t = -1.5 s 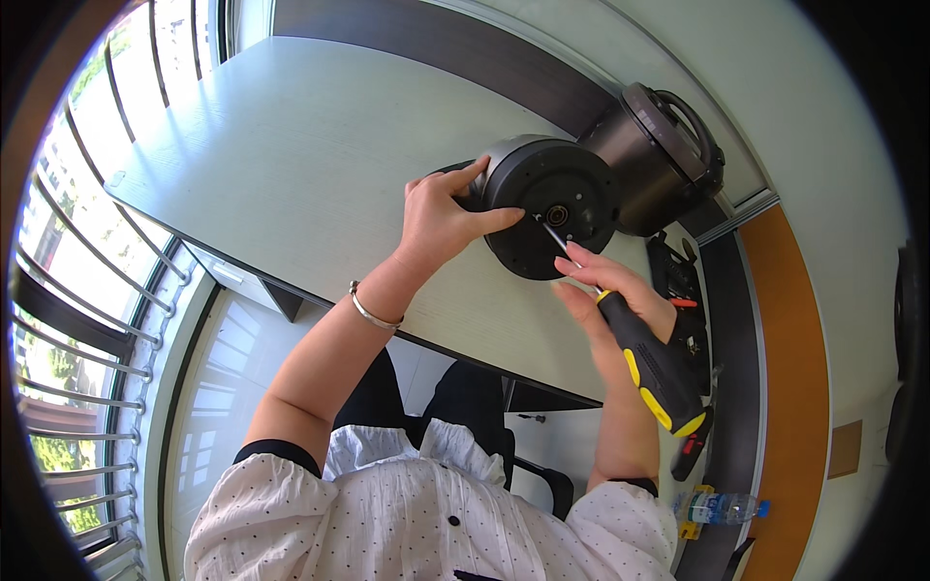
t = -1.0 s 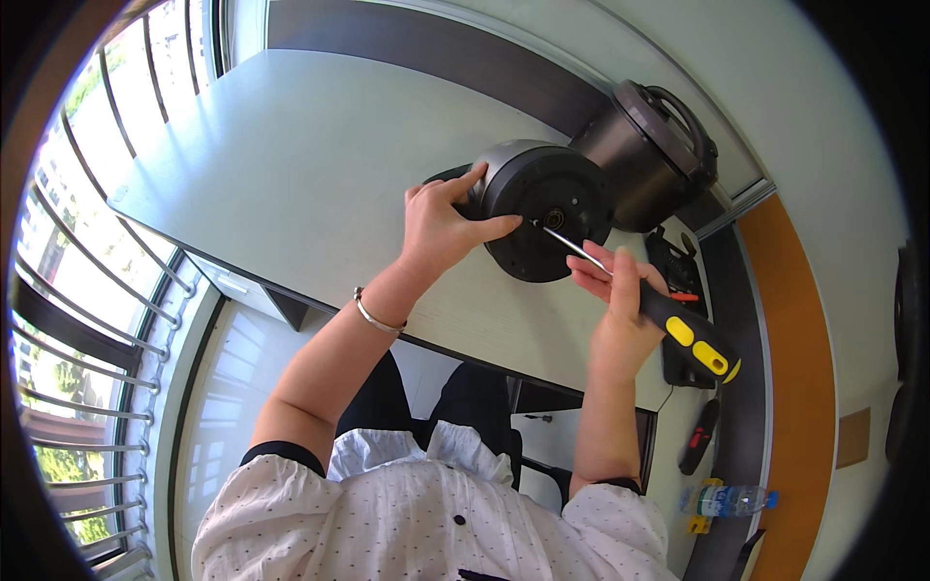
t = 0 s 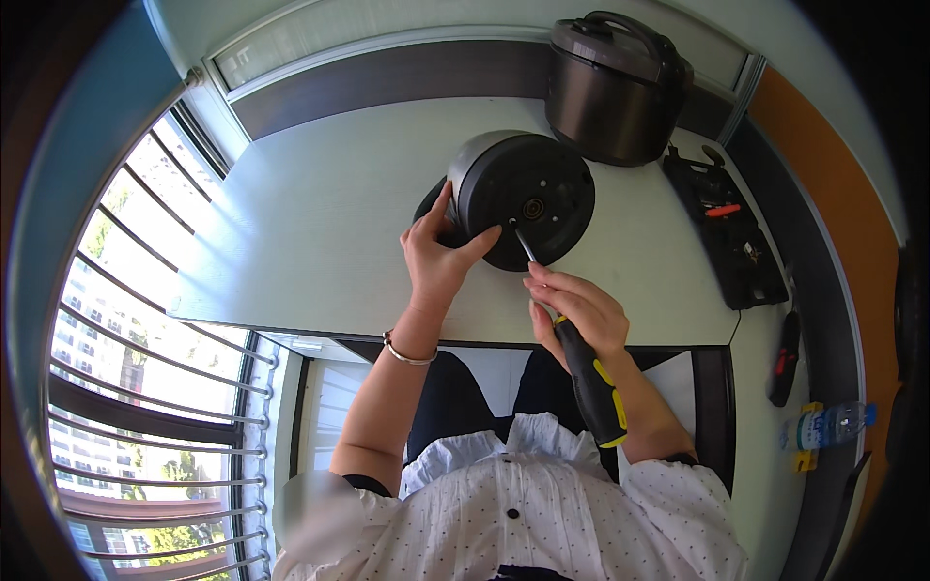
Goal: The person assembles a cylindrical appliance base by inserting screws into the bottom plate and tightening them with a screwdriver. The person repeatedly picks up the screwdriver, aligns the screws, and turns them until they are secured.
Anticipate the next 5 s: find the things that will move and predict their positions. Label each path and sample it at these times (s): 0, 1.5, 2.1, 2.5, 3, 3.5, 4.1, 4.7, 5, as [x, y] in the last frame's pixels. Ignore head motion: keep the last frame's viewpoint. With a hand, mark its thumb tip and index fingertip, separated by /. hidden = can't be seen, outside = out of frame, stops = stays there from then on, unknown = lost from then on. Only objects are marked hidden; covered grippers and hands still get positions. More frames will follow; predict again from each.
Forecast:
steel kettle with black base: [523, 199] [511, 186] [494, 160] [504, 159] [510, 165] stops
black and yellow screwdriver: [573, 344] [648, 304] [605, 260] [604, 252] stops
small silver screw: [511, 221] [483, 172] [483, 172] [483, 172] [483, 172] hidden hidden [493, 183] [492, 182]
left hand: [491, 232]/[450, 190] [480, 212]/[436, 183] [455, 177]/[427, 164] [466, 178]/[432, 163] [478, 186]/[439, 168] [485, 190]/[443, 168] stops
right hand: [537, 299]/[537, 288] [599, 240]/[603, 241] [610, 244]/[603, 235] [612, 240]/[591, 223] [549, 218]/[539, 193] [511, 207]/[504, 182] [506, 201]/[501, 181] [507, 189]/[507, 180] [506, 187]/[508, 179]

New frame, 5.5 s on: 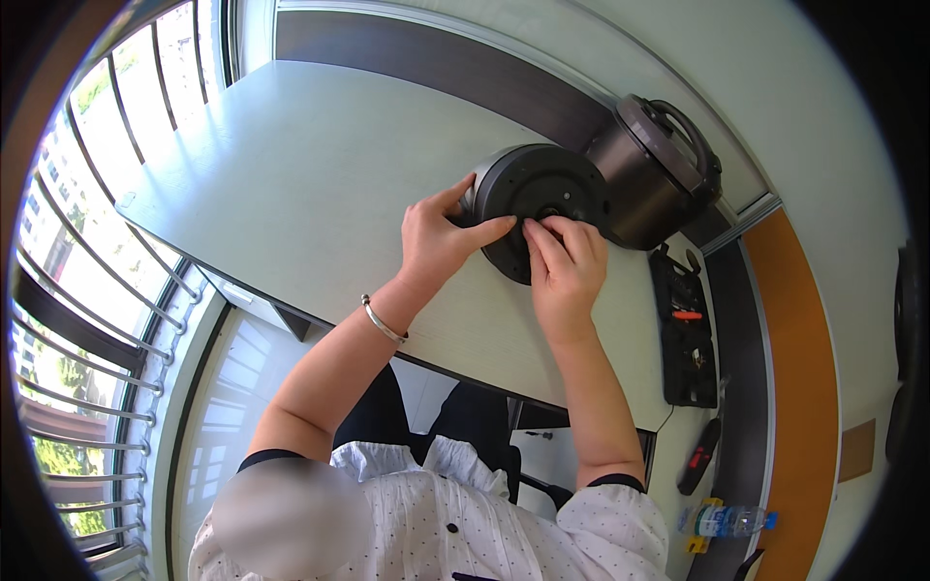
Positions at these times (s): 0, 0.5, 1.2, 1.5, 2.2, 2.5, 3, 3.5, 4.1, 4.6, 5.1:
black and yellow screwdriver: [579, 319] [579, 319] [579, 319] [575, 321] [759, 287] [707, 247] [680, 245] [682, 244] [677, 243] [674, 248] [669, 248]
left hand: [508, 225]/[469, 181] [507, 225]/[470, 181] [505, 190]/[469, 161] [520, 196]/[479, 164] [524, 192]/[487, 160] [516, 194]/[482, 163] [521, 205]/[485, 167] stops
right hand: [531, 233]/[535, 222] [530, 230]/[540, 226] [598, 303]/[588, 289] [582, 345]/[565, 332] [806, 288]/[786, 274] [762, 238]/[742, 233] [717, 240]/[720, 233] [717, 233]/[724, 232] [714, 236]/[719, 234] [712, 241]/[718, 239] [705, 243]/[716, 242]

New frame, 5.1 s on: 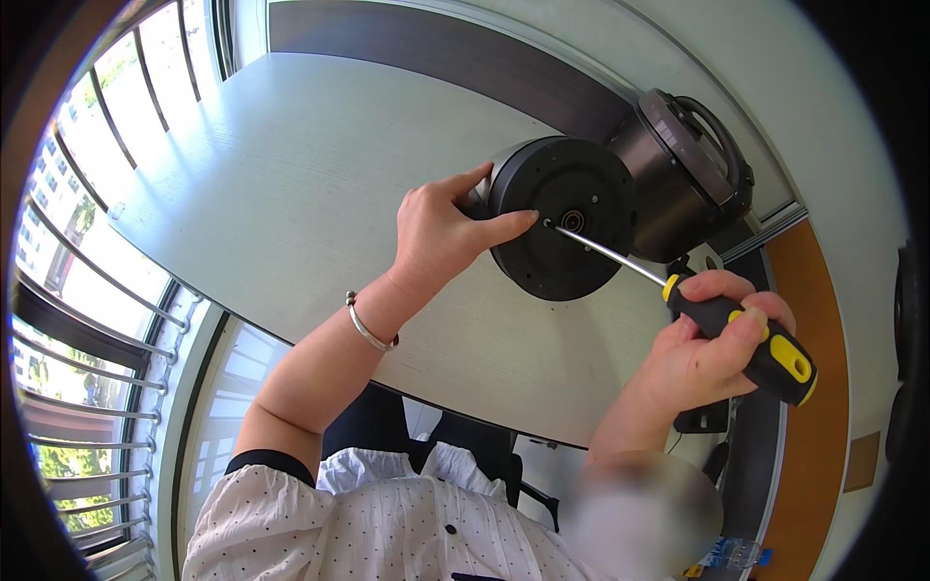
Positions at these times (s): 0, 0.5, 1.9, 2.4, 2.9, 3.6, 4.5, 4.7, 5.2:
black and yellow screwdriver: [702, 306] [696, 299] [703, 316] [706, 319] [720, 317] [711, 313] [707, 313] [706, 313] [712, 296]
right hand: [747, 312]/[756, 300] [674, 316]/[738, 276] [662, 345]/[696, 294] [661, 316]/[698, 284] [676, 298]/[694, 278] [678, 280]/[693, 271] [670, 278]/[685, 269] [658, 280]/[678, 264] [660, 259]/[680, 239]

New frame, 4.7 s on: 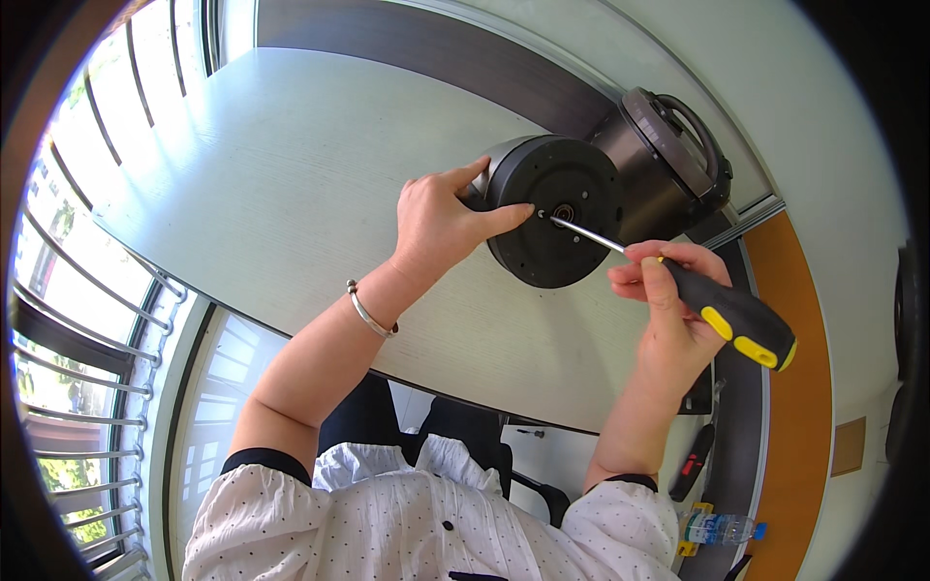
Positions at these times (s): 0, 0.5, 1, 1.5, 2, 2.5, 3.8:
black and yellow screwdriver: [692, 286] [697, 271] [693, 266] [699, 235] [700, 239] [690, 277] [691, 278]
right hand: [646, 258]/[664, 245] [648, 239]/[665, 223] [635, 242]/[636, 221] [645, 218]/[650, 199] [641, 220]/[648, 208] [621, 244]/[637, 234] [638, 263]/[645, 251]

